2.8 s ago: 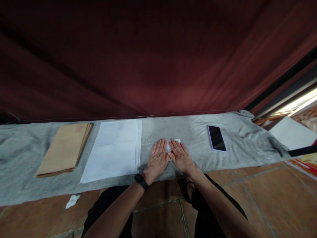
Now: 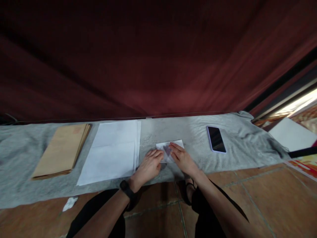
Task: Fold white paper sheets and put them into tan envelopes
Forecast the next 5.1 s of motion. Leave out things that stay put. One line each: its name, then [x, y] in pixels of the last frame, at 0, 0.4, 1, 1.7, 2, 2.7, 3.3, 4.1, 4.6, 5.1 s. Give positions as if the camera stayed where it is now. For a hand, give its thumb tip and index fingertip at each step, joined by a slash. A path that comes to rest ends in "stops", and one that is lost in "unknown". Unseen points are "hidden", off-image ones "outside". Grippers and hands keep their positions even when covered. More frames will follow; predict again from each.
left hand: [158, 162]/[165, 160] [171, 160]/[167, 146] [165, 158]/[162, 146] [162, 159]/[159, 147] [162, 159]/[160, 147] [175, 164]/[175, 151] [168, 159]/[168, 148] [162, 163]/[166, 155] [155, 143]/[155, 147] [154, 145]/[153, 139]
right hand: [172, 153]/[168, 146] [170, 157]/[167, 147] [176, 153]/[178, 142] [181, 151]/[184, 142] [168, 157]/[169, 146] [179, 158]/[182, 146] [171, 158]/[170, 148] [176, 155]/[177, 146] [184, 144]/[183, 147] [171, 151]/[167, 146]

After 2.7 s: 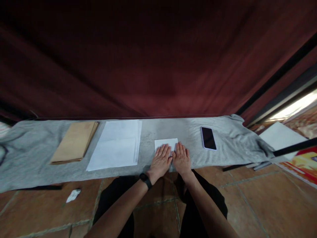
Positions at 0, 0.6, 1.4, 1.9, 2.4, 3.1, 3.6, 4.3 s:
folded white paper sheet: [167, 147] [167, 147] [165, 147] [163, 144] [160, 148] stops
left hand: [170, 157]/[171, 147] [164, 154]/[165, 145] [159, 157]/[162, 150] [153, 138]/[153, 142] [153, 141]/[152, 136] [165, 152]/[161, 142] [161, 152]/[156, 141] [158, 152]/[152, 141]
right hand: [174, 152]/[177, 143] [167, 152]/[166, 144] [171, 151]/[172, 143] [178, 140]/[177, 143] [167, 146]/[164, 142] [163, 153]/[161, 143] [166, 151]/[167, 141] [171, 149]/[173, 140]

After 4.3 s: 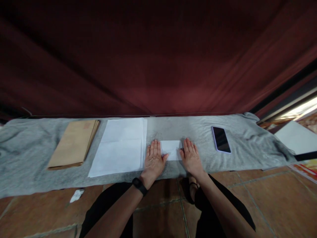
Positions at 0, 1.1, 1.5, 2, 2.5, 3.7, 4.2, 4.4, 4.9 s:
left hand: [166, 155]/[159, 142] [166, 156]/[164, 144] [166, 156]/[161, 144] [163, 154]/[158, 143] [160, 147]/[162, 139] [159, 159]/[167, 158] [159, 159]/[166, 155] [171, 155]/[169, 144] [172, 157]/[165, 143]
right hand: [181, 151]/[183, 141] [174, 153]/[176, 142] [178, 153]/[181, 142] [182, 150]/[183, 141] [179, 147]/[175, 140] [189, 155]/[180, 154] [167, 155]/[163, 147] [167, 157]/[164, 146] [173, 153]/[172, 143]

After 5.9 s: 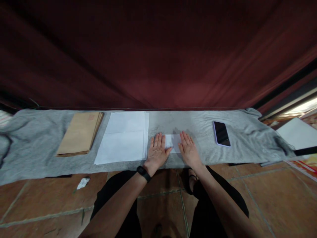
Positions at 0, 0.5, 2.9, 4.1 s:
tan envelope: [80, 133] [80, 133] [92, 129] hidden
left hand: [170, 148]/[164, 136] [165, 149]/[161, 138] [106, 141]/[102, 139] [177, 159]/[175, 159]
right hand: [179, 145]/[180, 135] [172, 149]/[173, 138] [178, 143]/[178, 136] unknown

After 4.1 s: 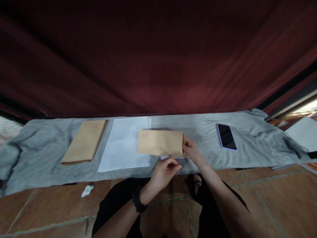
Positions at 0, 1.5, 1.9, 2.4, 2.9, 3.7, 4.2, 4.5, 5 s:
folded white paper sheet: [172, 156] [172, 156] [173, 149] [179, 142] [178, 141] [181, 140] hidden hidden hidden
tan envelope: hidden [156, 147] [140, 145] [140, 147] [143, 146] [158, 146] [160, 146] [160, 145] [176, 128]
left hand: [181, 165]/[179, 165] [159, 154]/[162, 135] [147, 151]/[145, 132] [146, 154]/[145, 134] [149, 154]/[148, 133] [161, 155]/[164, 135] [163, 153]/[166, 135] [163, 153]/[167, 135] [171, 144]/[162, 136]

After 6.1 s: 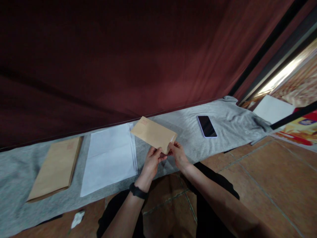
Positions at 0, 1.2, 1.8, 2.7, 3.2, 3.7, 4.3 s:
left hand: [164, 148]/[161, 147] [150, 155]/[147, 151] [157, 158]/[160, 152] [155, 158]/[159, 155] [155, 164]/[159, 151] [161, 167]/[156, 152] [166, 153]/[164, 143]
right hand: [169, 143]/[168, 145] [170, 153]/[168, 148] [166, 154]/[163, 149] [167, 152]/[163, 151] [160, 169]/[156, 156] [164, 166]/[162, 152] [167, 164]/[165, 152]

